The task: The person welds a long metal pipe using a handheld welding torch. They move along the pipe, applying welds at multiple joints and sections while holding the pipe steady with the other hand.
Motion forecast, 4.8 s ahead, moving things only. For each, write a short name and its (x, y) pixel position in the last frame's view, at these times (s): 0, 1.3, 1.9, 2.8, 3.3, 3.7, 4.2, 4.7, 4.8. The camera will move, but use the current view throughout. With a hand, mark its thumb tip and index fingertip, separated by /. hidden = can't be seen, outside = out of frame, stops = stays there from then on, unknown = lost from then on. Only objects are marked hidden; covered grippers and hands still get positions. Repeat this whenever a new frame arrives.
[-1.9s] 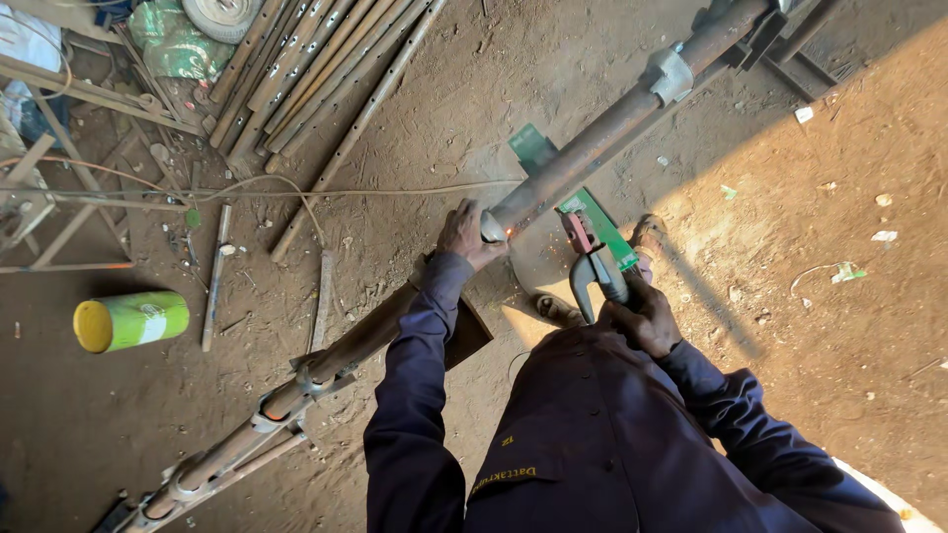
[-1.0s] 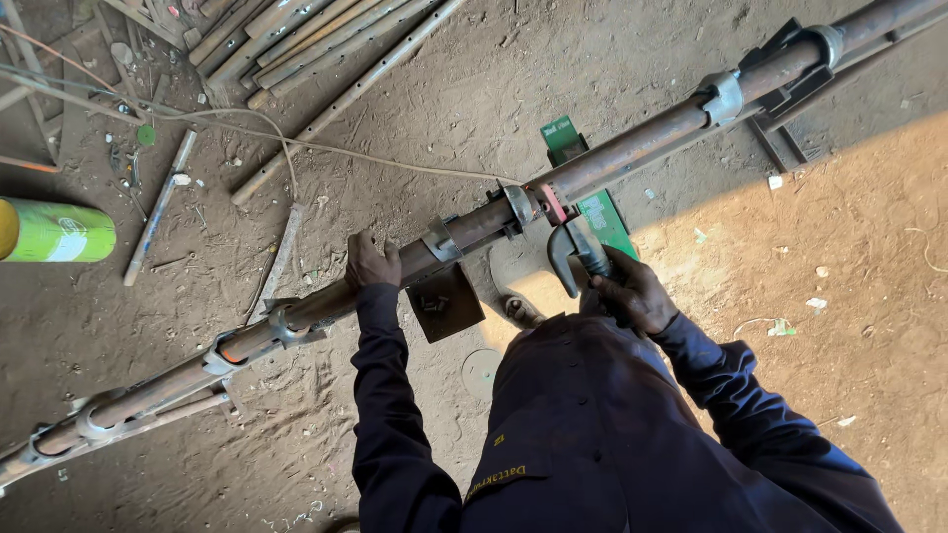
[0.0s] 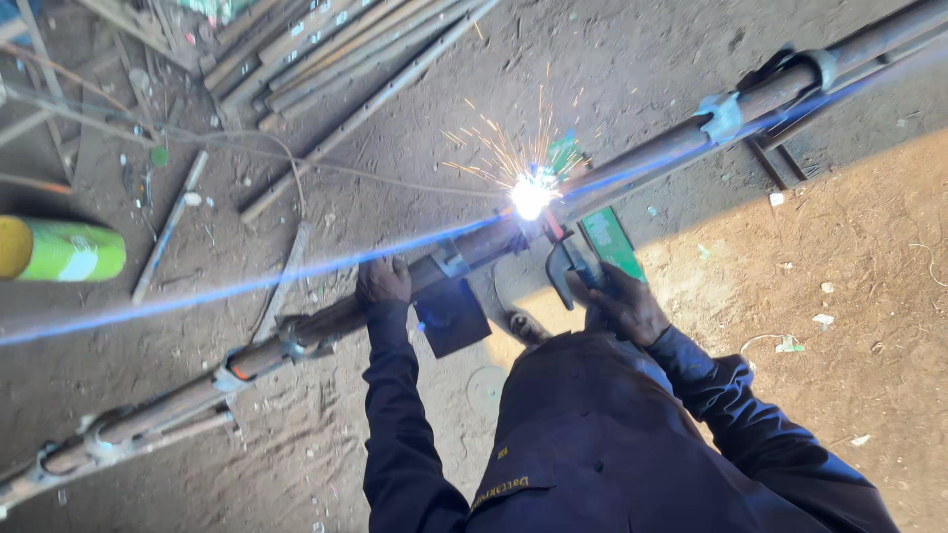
welding electrode holder with red tip: (572, 262) (559, 250) (557, 254) (559, 249) (638, 240) (650, 259) (653, 227) (579, 189) (559, 200)
long rusty pipe with collars: (507, 231) (527, 219) (523, 221) (520, 220) (515, 224) (512, 228) (508, 233) (477, 260) (477, 260)
left hand: (400, 258)/(384, 251) (391, 247)/(380, 246) (388, 254)/(379, 252) (389, 252)/(381, 250) (390, 259)/(383, 253) (390, 263)/(384, 258) (382, 271)/(376, 266) (393, 333)/(373, 332) (424, 379)/(407, 381)
right hand: (596, 300)/(594, 265) (576, 286)/(579, 257) (573, 286)/(578, 256) (578, 281)/(584, 255) (641, 285)/(647, 264) (653, 300)/(658, 283) (666, 280)/(670, 223) (605, 228)/(579, 163) (587, 225)/(564, 180)

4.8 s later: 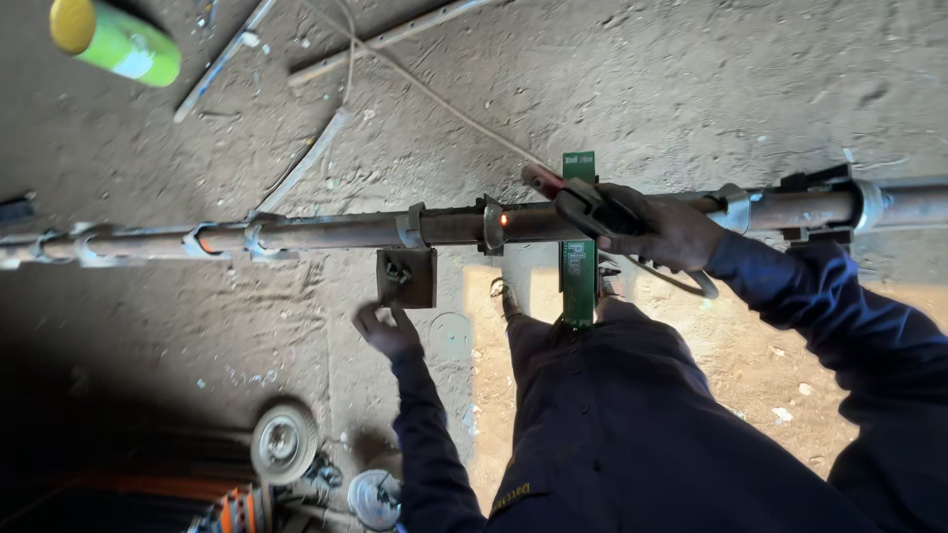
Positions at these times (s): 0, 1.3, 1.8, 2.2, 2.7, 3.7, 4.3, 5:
welding electrode holder with red tip: (587, 206) (543, 226) (551, 228) (551, 227) (579, 227) (653, 291) (633, 334) (566, 311)
thin welding rod: hidden hidden hidden hidden hidden hidden (534, 363) (490, 426)
left hand: (396, 305)/(381, 301) (516, 400)/(504, 396) (521, 397)/(507, 391) (521, 397)/(506, 392) (549, 348)/(539, 337) (557, 314)/(558, 315) (501, 424)/(502, 417) (425, 399)/(430, 392)
right hand: (599, 247)/(604, 185) (558, 239)/(550, 219) (562, 245)/(554, 219) (558, 243)/(549, 218) (601, 275)/(592, 214) (657, 340)/(664, 291) (641, 391)/(649, 338) (579, 355)/(566, 311)

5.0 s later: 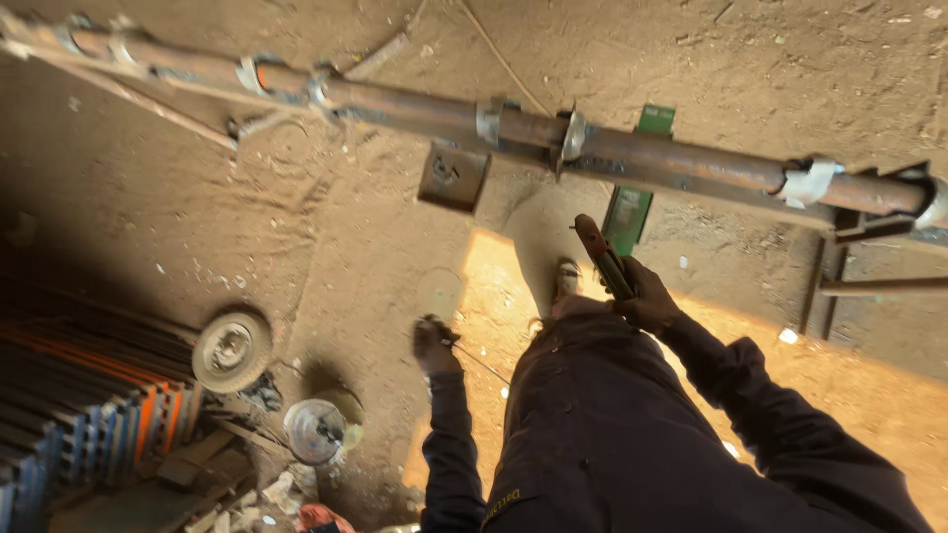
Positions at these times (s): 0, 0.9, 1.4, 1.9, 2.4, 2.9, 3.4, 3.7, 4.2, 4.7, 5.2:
welding electrode holder with red tip: (607, 262) (566, 241) (583, 171) (598, 165) (588, 173) (604, 206) (589, 257) (590, 256) (585, 252) (591, 291) (597, 346)
thin welding rod: (483, 364) (462, 262) (456, 157) (454, 165) (504, 219) (511, 139) (464, 152) (466, 150) (454, 150) (509, 165) (623, 187)
grey metal sliding collar: (489, 121) (489, 121) (489, 121) (489, 121) (489, 121) (489, 121) (489, 121) (489, 121) (489, 121) (489, 121) (515, 137)
left hand: (424, 317)/(431, 313) (492, 227)/(506, 229) (494, 107)/(490, 107) (503, 113)/(510, 103) (558, 165)/(558, 172) (505, 157)/(517, 151) (491, 168)/(523, 151) (503, 169)/(522, 147) (502, 175)/(525, 157) (454, 170)/(457, 141) (515, 168)/(522, 112)
right hand: (608, 308)/(605, 263) (550, 278)/(582, 246) (579, 197)/(603, 181) (587, 197)/(618, 176) (580, 206)/(609, 186) (583, 244)/(599, 231) (573, 292)/(579, 259) (574, 289)/(585, 254) (571, 290)/(590, 270) (560, 332)/(600, 293) (543, 362)/(604, 333)

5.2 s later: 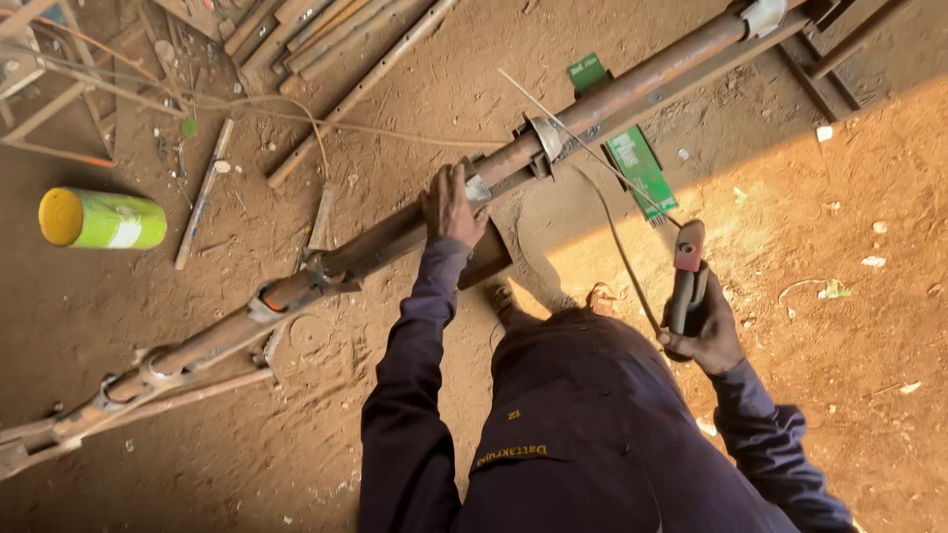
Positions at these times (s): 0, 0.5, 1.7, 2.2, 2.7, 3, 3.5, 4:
welding electrode holder with red tip: (686, 283) (694, 306) (663, 292) (653, 298) (653, 343) (659, 332) (679, 342) (626, 386)
thin welding rod: (588, 148) (625, 153) (591, 144) (589, 150) (626, 186) (625, 176) (651, 185) (671, 221)
grey metal sliding collar: (472, 185) (425, 213) stops
left hand: (489, 207)/(459, 163) (451, 225)/(424, 182) (478, 265)/(476, 254) (498, 187)/(496, 177) (501, 162)/(500, 155) (494, 166)/(491, 158) (487, 160)/(484, 154) (499, 165)/(504, 144)
right hand: (655, 334)/(680, 268) (658, 342)/(693, 297) (628, 326)/(665, 278) (617, 331)/(656, 288) (609, 369)/(657, 333) (618, 359)/(662, 323) (635, 369)/(679, 337) (576, 387)/(643, 379)

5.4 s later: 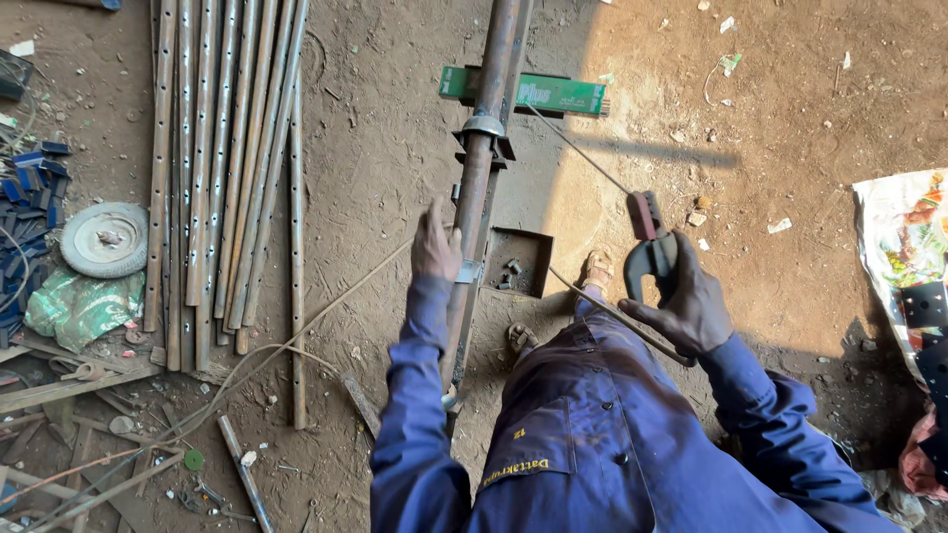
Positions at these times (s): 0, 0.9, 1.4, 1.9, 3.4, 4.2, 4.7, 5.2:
welding electrode holder with red tip: (653, 256) (625, 217) (629, 216) (620, 214) (611, 356) stops
long rusty pipe with collars: (478, 154) (460, 176) (459, 171) (455, 177) (467, 164) (462, 190) (460, 175) (462, 175)
thin welding rod: (575, 147) (539, 132) (556, 134) (542, 130) (515, 238) (514, 242) (518, 227) (512, 237)
grey metal sliding collar: (465, 271) (433, 283) (434, 282) (432, 288) (443, 276) (437, 281) stops
left hand: (457, 227)/(434, 193) (485, 254)/(430, 239) (487, 248)/(433, 233) (486, 248)/(433, 233) (485, 259)/(445, 245) stops
right hand: (622, 306)/(680, 228) (599, 261)/(627, 201) (601, 244)/(621, 220) (597, 260)/(630, 201) (627, 395)/(630, 369) (620, 393)/(623, 365) stops

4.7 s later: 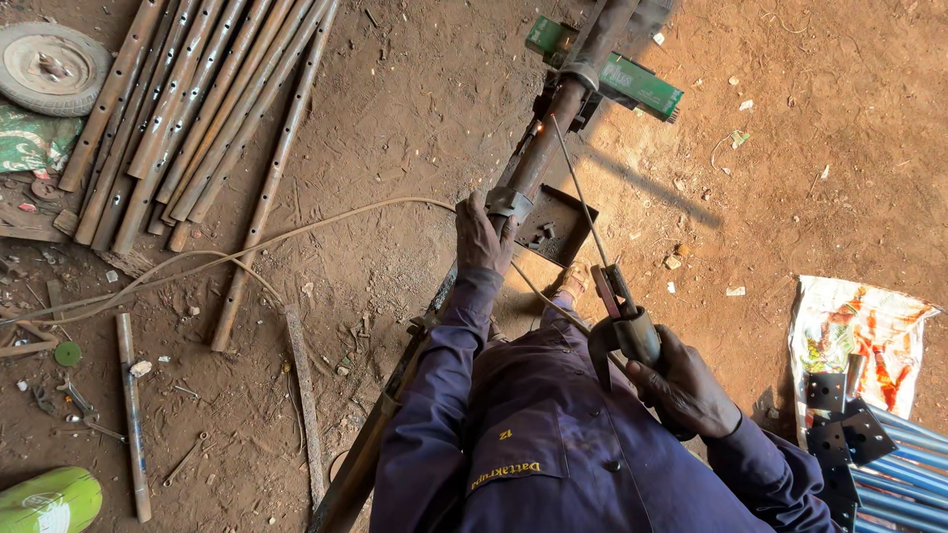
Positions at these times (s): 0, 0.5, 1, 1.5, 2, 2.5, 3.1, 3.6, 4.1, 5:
welding electrode holder with red tip: (627, 329) (621, 334) (617, 334) (616, 334) (612, 327) stops
thin welding rod: (579, 190) (571, 197) (571, 201) (569, 202) (565, 199) stops

